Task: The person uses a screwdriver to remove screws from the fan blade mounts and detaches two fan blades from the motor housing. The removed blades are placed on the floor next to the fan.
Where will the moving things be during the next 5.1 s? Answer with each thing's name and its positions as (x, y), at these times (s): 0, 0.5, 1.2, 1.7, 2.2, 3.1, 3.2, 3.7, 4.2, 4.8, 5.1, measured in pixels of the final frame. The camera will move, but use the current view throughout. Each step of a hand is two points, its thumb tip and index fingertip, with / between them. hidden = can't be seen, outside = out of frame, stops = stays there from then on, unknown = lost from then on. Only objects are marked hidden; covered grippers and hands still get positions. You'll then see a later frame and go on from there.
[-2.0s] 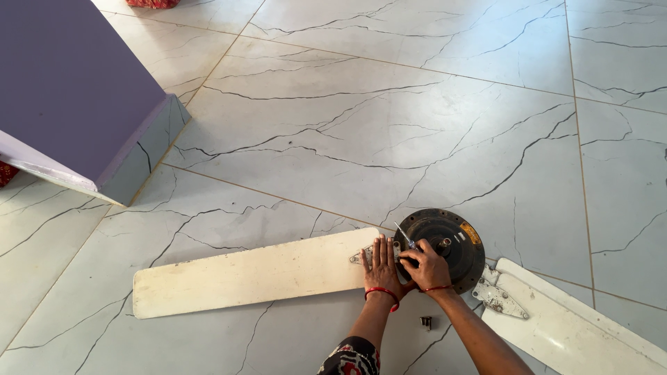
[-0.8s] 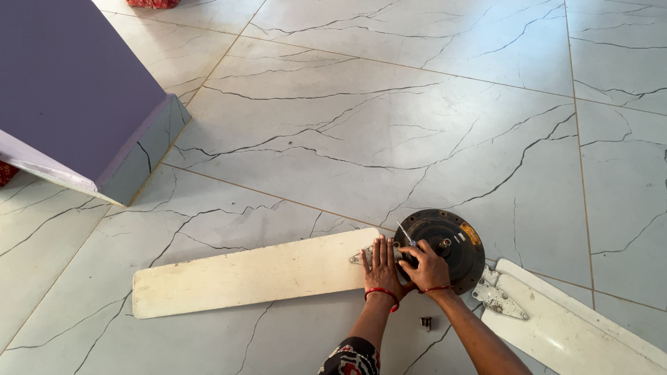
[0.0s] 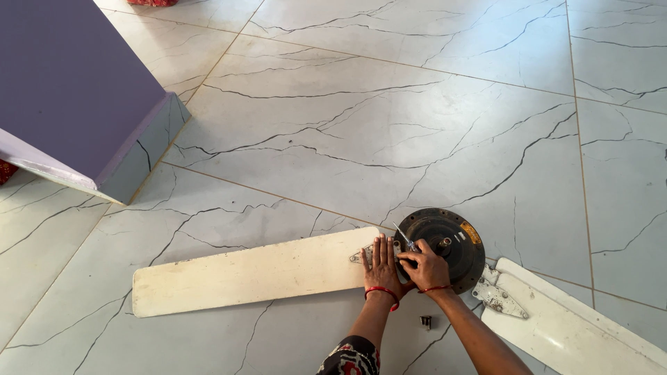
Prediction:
small screwdriver: (406, 240) (406, 239) (409, 235) (418, 254) (428, 302) (422, 304) (422, 304) (424, 291) (406, 266) (400, 271) (404, 268)
small dark screw: (398, 258) (398, 258) (402, 256) (415, 273) (428, 314) (422, 316) (422, 316) hidden hidden hidden hidden
left hand: (419, 284)/(389, 239) (418, 284)/(388, 239) (420, 282)/(389, 238) (419, 282)/(391, 238) (421, 323)/(420, 307) (422, 328)/(416, 315) (421, 327)/(416, 314) (414, 312)/(416, 307) (360, 244)/(350, 225) (338, 238)/(329, 237) (341, 234)/(333, 234)
right hand: (401, 262)/(399, 254) (398, 261)/(398, 251) (404, 259)/(403, 252) (419, 277)/(417, 270) (436, 322)/(431, 313) (428, 321)/(426, 313) (429, 320)/(425, 312) (427, 303)/(425, 287) (396, 276)/(398, 267) (386, 284)/(387, 281) (390, 281)/(390, 277)

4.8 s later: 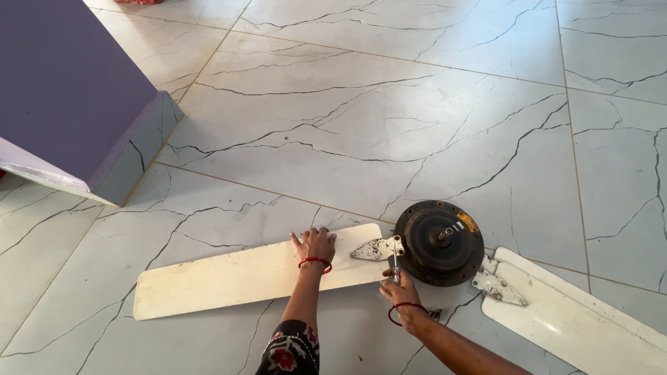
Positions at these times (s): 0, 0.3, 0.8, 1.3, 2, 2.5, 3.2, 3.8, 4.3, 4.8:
cream fan blade with metal bracket: (261, 273) (262, 273) (314, 249) (447, 226) (565, 196) (607, 265) (585, 329) (588, 339) stops
small screwdriver: (396, 267) (400, 263) (461, 211) outside outside outside (547, 249) (540, 282) (537, 282) (548, 275)
left hand: (333, 235)/(324, 234) (337, 231)/(329, 232) (363, 191)/(358, 194) (401, 187)/(398, 187) (458, 208)/(461, 217) (534, 275)/(537, 275) (512, 311)/(509, 305) (501, 329)/(490, 325) (499, 326)/(474, 322) (498, 322)/(477, 319)
right hand: (383, 280)/(384, 277) (387, 277)/(387, 273) (438, 231)/(442, 223) (604, 176)/(623, 175) (650, 209)/(643, 210) (656, 181)/(659, 176) (541, 263)/(537, 259) (533, 294)/(532, 290) (534, 297)/(535, 289) (544, 289)/(541, 284)

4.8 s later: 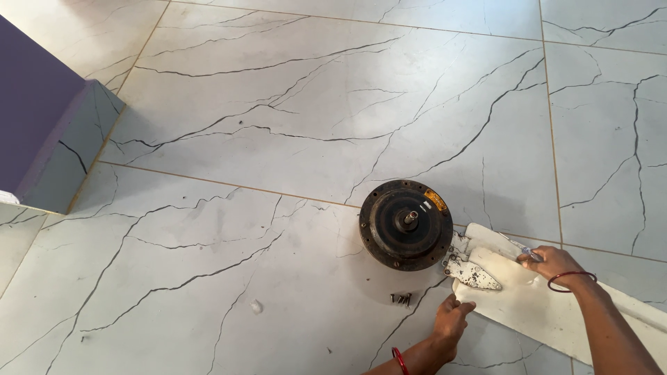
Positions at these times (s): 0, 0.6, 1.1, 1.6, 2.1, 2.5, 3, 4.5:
small screwdriver: (525, 250) (495, 208) (452, 206) (445, 208) (440, 207) (441, 207) (433, 211) (421, 232)
round black fan motor housing: (405, 225) (405, 225) (404, 226) (404, 224) (404, 223) (404, 223) (398, 224) (374, 224)
left hand: (473, 304)/(454, 299) (449, 277)/(444, 264) (403, 229)/(390, 206) (413, 221)/(409, 211) (411, 221)/(407, 211) (410, 221)/(407, 211) (402, 221)/(399, 211) (373, 241)/(369, 220)
right hand: (521, 265)/(518, 259) (484, 228)/(481, 218) (440, 221)/(444, 205) (436, 227)/(437, 207) (433, 223)/(439, 205) (434, 224)/(440, 207) (426, 226)/(431, 211) (418, 251)/(419, 234)

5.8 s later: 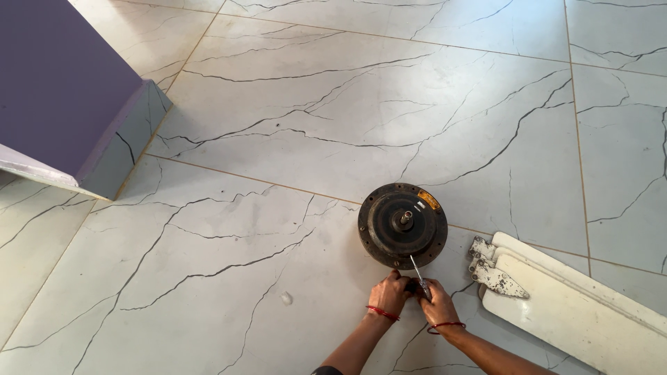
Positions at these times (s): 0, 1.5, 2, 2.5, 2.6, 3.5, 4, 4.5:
cream fan blade with metal bracket: (573, 323) (591, 312) (589, 291) (589, 292) (588, 291) (558, 311) (543, 321) (531, 318)
small screwdriver: (421, 280) (501, 247) (508, 226) (509, 223) (508, 223) (476, 235) (464, 241) (456, 241)
left hand: (412, 292)/(409, 283) (492, 329)/(488, 285) (496, 301)/(493, 258) (501, 302)/(487, 262) (504, 303)/(487, 262) (483, 282)/(458, 263) (469, 289)/(445, 267) (432, 267)/(418, 245)
right hand: (421, 297)/(419, 282) (499, 262)/(503, 239) (507, 240)/(513, 219) (509, 239)/(521, 217) (509, 240)/(519, 218) (476, 246)/(476, 228) (465, 251)/(463, 234) (458, 254)/(458, 235)

